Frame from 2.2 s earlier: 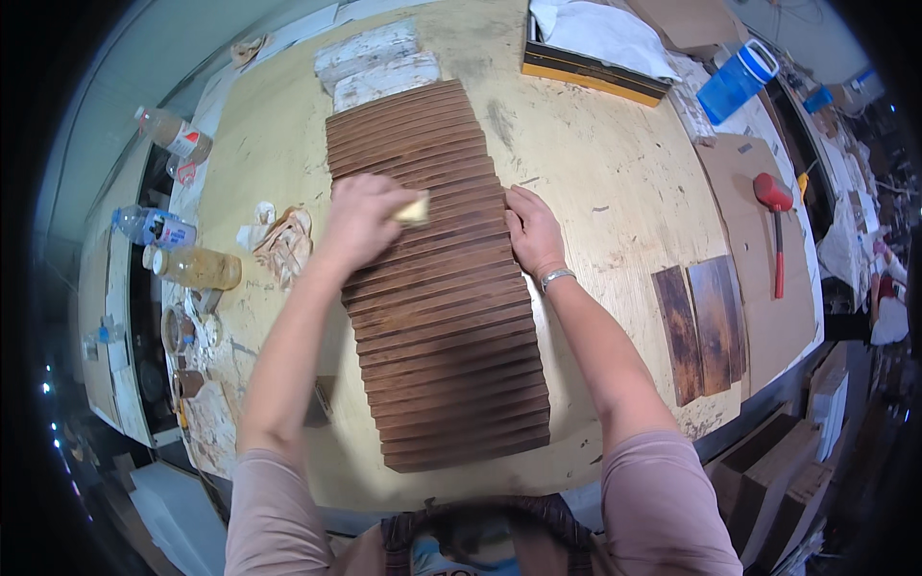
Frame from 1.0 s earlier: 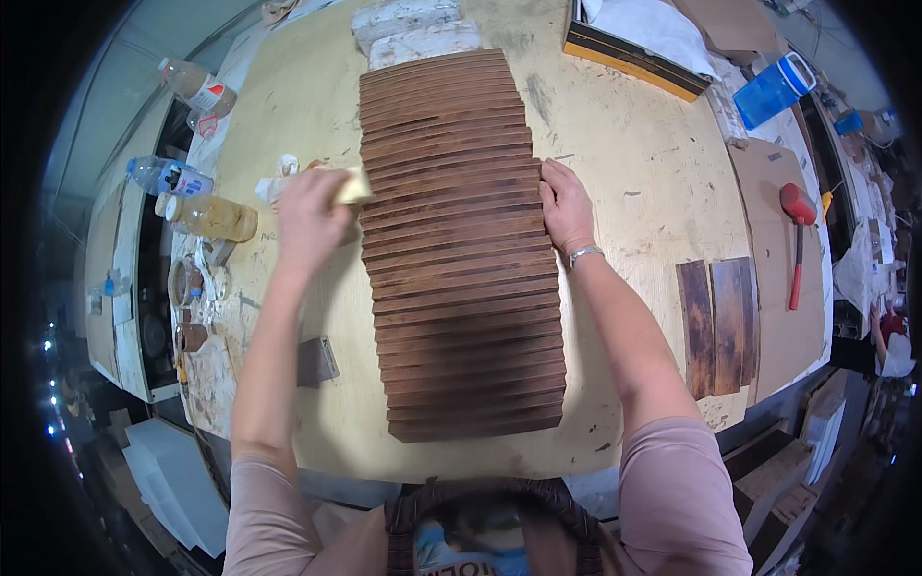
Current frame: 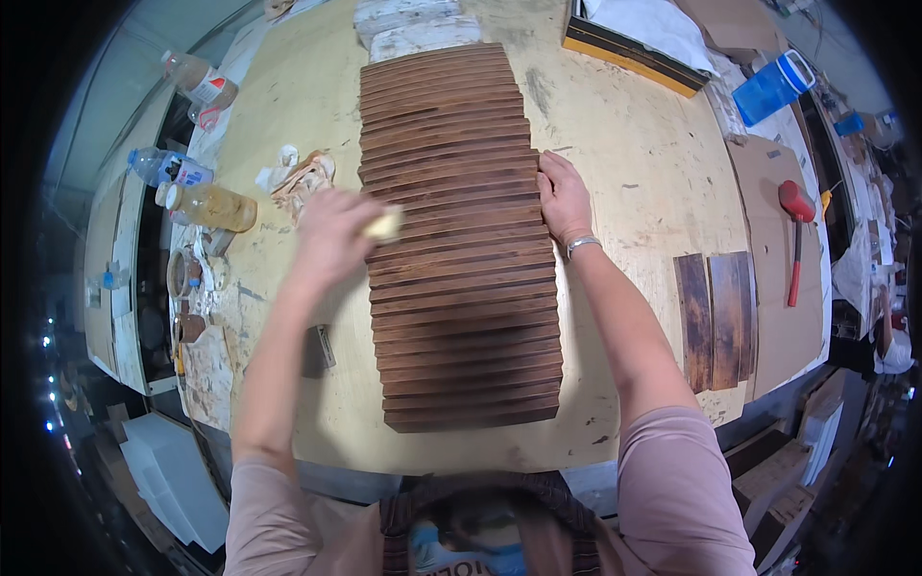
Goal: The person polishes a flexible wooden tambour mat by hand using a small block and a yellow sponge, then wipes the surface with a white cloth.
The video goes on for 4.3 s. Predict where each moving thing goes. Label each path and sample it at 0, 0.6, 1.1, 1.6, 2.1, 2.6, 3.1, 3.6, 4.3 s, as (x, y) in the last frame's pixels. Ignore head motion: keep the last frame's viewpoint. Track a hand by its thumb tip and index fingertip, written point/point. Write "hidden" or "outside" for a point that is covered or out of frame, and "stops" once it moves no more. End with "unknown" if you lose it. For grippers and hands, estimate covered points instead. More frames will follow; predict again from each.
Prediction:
yellow sponge block: (385, 223) (460, 206) (379, 240) (461, 223) (309, 245) (517, 134) (403, 62) (288, 177) (342, 244)
dark wooden slat mat: (460, 235) (460, 235) (460, 235) (460, 235) (460, 235) (460, 235) (460, 235) (460, 235) (459, 210)
left hand: (360, 233)/(374, 215) (436, 218)/(452, 196) (360, 252)/(369, 222) (436, 239)/(456, 216) (302, 263)/(305, 234) (477, 137)/(493, 116) (402, 80)/(404, 62) (290, 202)/(289, 192) (372, 85)/(367, 74)
right hand: (541, 173)/(538, 156) (537, 173)/(532, 158) (550, 182)/(543, 160) (548, 242)/(540, 210) (557, 207)/(552, 179) (531, 192)/(528, 161) (530, 194)/(526, 162) (558, 103)/(552, 96) (509, 55)/(501, 57)

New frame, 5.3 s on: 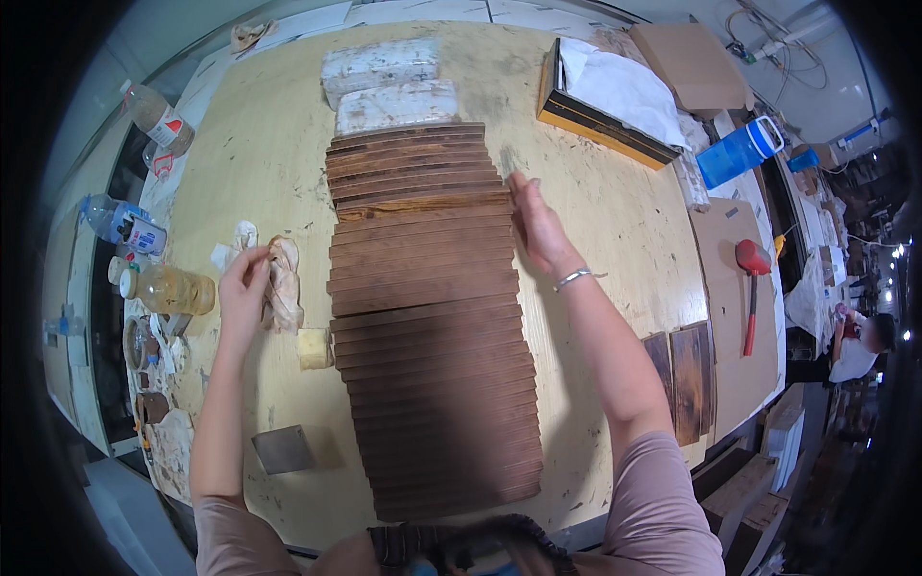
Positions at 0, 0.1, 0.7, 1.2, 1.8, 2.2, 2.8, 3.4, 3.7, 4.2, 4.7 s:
yellow sponge block: (314, 348) (314, 348) (314, 348) (314, 348) (314, 348) (314, 348) (314, 348) (315, 343) (315, 341) (320, 239) (356, 186)
left hand: (269, 255)/(272, 244) (274, 249)/(279, 236) (343, 196)/(341, 191) (347, 240)/(339, 221) (393, 263)/(377, 225) (350, 225)/(330, 179) (392, 354)/(385, 292) (334, 371)/(313, 320) (311, 352)/(298, 330) (325, 250)/(311, 227) (355, 199)/(357, 171)
right hand: (535, 173)/(514, 173) (517, 175)/(498, 178) (501, 177)/(489, 166) (521, 207)/(512, 198) (511, 237)/(510, 214) (516, 206)/(516, 192) (504, 317)/(519, 279) (545, 334)/(539, 306) (531, 296)/(528, 267) (511, 239)/(509, 211) (514, 220)/(511, 195)

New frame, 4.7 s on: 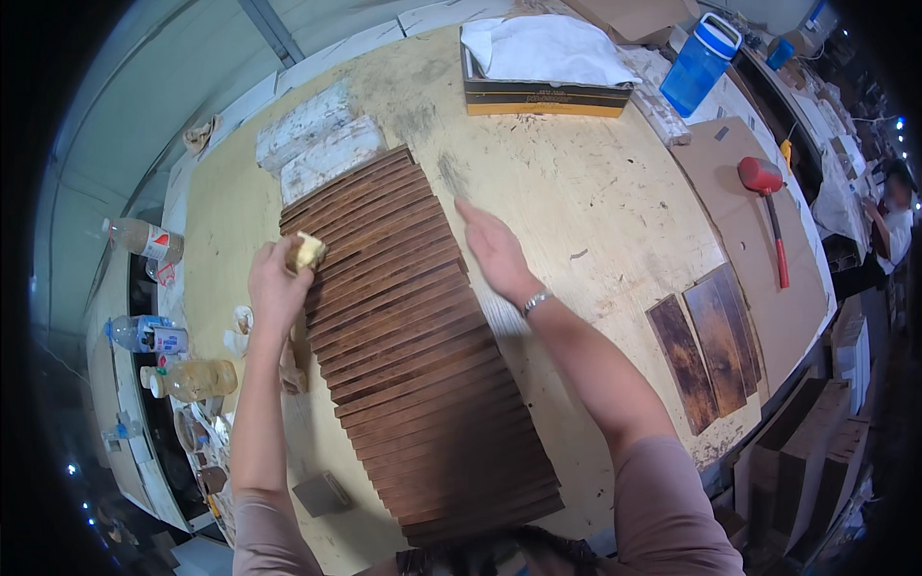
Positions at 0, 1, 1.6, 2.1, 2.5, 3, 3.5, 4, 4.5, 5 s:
yellow sponge block: (308, 252) (377, 162) (354, 148) (339, 179) (351, 186) (316, 186) (392, 149) (288, 212) (228, 243) (269, 209)
left hand: (313, 263)/(306, 238) (353, 173)/(369, 155) (338, 166)/(349, 146) (328, 195)/(326, 178) (333, 202)/(325, 182) (336, 188)/(325, 175) (371, 160)/(387, 145) (278, 223)/(288, 201) (239, 244)/(233, 233) (280, 214)/(273, 200)
right hand: (465, 229)/(455, 205) (439, 206)/(430, 189) (441, 206)/(429, 188) (443, 206)/(433, 190) (445, 204)/(435, 189) (447, 203)/(439, 191) (446, 204)/(438, 192) (444, 203)/(435, 193) (447, 198)/(439, 185) (409, 151)/(404, 151)

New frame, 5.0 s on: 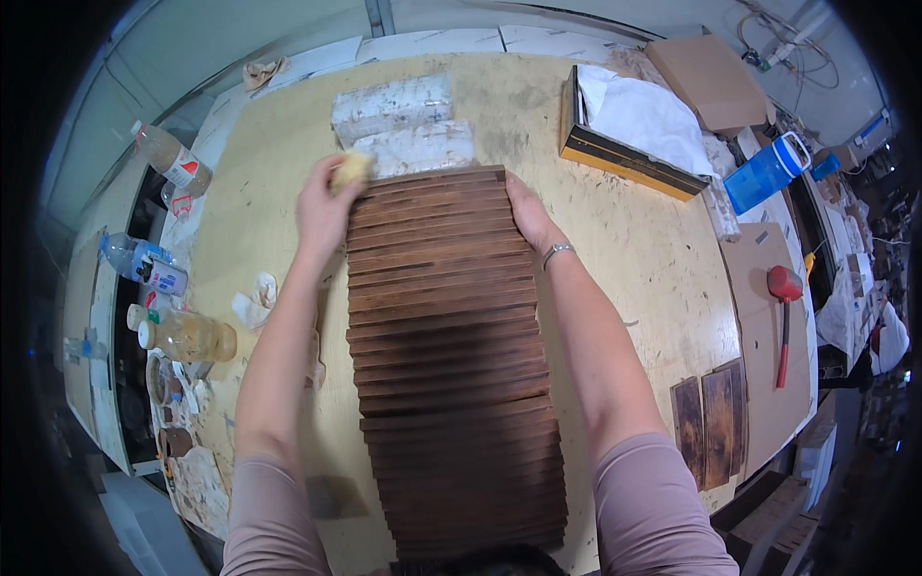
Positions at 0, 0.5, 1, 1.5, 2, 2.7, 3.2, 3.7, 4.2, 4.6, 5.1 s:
yellow sponge block: (350, 171) (365, 178) (334, 187) (429, 204) (543, 205) (563, 197) (518, 201) (555, 223) (205, 406) outside outside
left hand: (356, 181)/(352, 163) (358, 191)/(352, 171) (320, 199)/(320, 175) (409, 220)/(406, 195) (498, 208)/(494, 185) (510, 194)/(514, 171) (471, 205)/(462, 180) (513, 217)/(501, 191) (297, 342)/(292, 314) (281, 547)/(278, 527) outside
right hand: (513, 171)/(501, 166) (521, 170)/(506, 169) (521, 171)/(506, 170) (522, 170)/(507, 168) (535, 247)/(527, 218) (527, 245)/(521, 215) (532, 245)/(527, 215) (534, 245)/(528, 216) (554, 235)/(544, 215) (553, 225)/(547, 203) (516, 329)/(512, 296)

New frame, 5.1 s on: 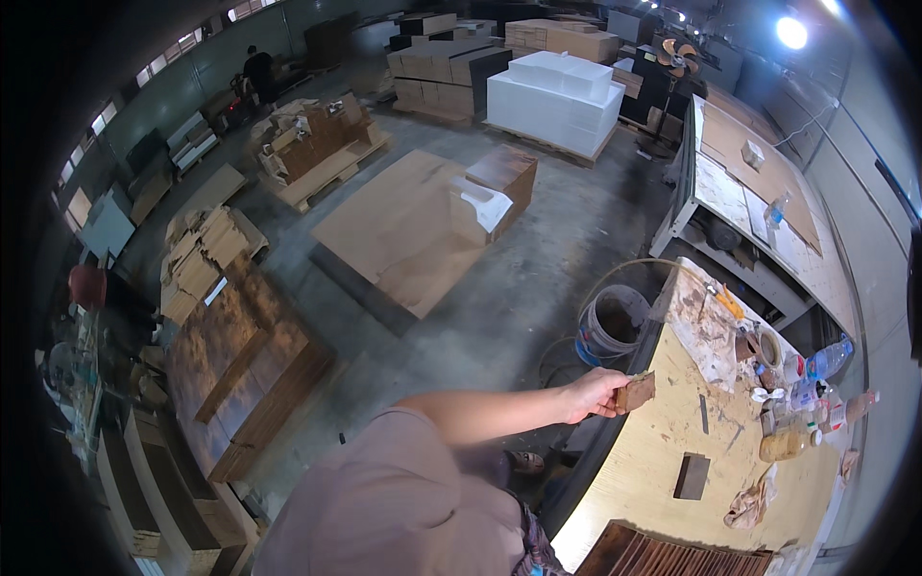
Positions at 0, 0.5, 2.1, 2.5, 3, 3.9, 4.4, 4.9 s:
yellow sponge block: (637, 390) (659, 395) (726, 364) stops
stained white cloth: (752, 498) (752, 498) (752, 498) (752, 498) (752, 498) (725, 492) (701, 515) (641, 555)
left hand: (631, 377)/(635, 390) (651, 386)/(656, 402) (722, 367)/(718, 371) (719, 368)/(722, 362) (728, 445)/(722, 440) (731, 496)/(731, 503) (716, 517)/(723, 523) (641, 551)/(642, 574)
right hand: outside outside outside outside outside outside outside (566, 575)/outside

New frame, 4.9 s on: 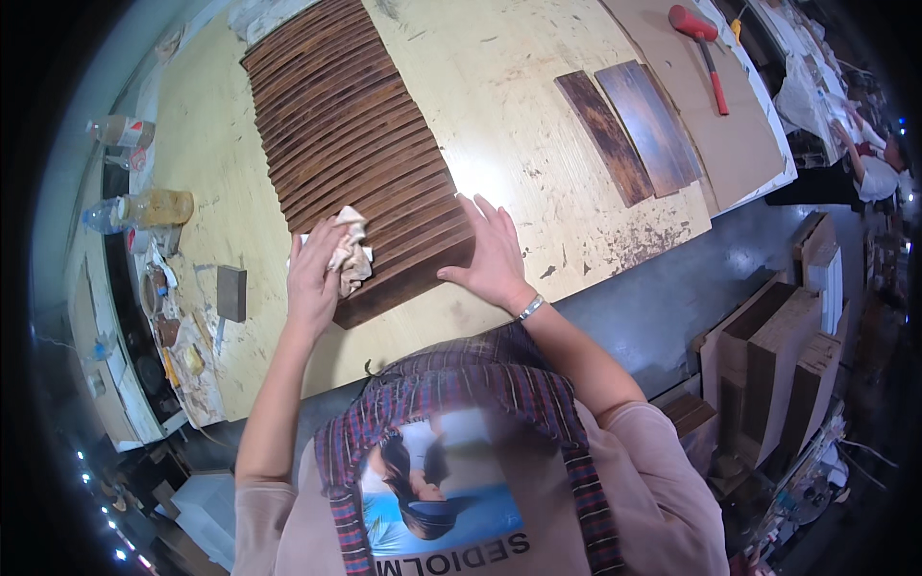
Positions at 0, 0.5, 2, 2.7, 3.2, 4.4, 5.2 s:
yellow sponge block: (193, 360) (193, 360) (193, 360) (193, 360) (193, 360) (408, 234) (376, 256)
stained white cloth: (343, 251) (333, 181) (369, 226) (300, 274) (289, 289) (280, 305) (280, 305)
left hand: (340, 256)/(356, 219) (323, 167)/(329, 132) (389, 258)/(414, 232) (320, 306)/(330, 280) (274, 300)/(264, 286) (388, 250)/(402, 228) (357, 269)/(370, 246)
right hand: (441, 273)/(467, 196) (431, 262)/(461, 181) (427, 269)/(444, 194) (427, 260)/(456, 179) (437, 257)/(460, 182) (426, 256)/(458, 188) (428, 252)/(460, 187)

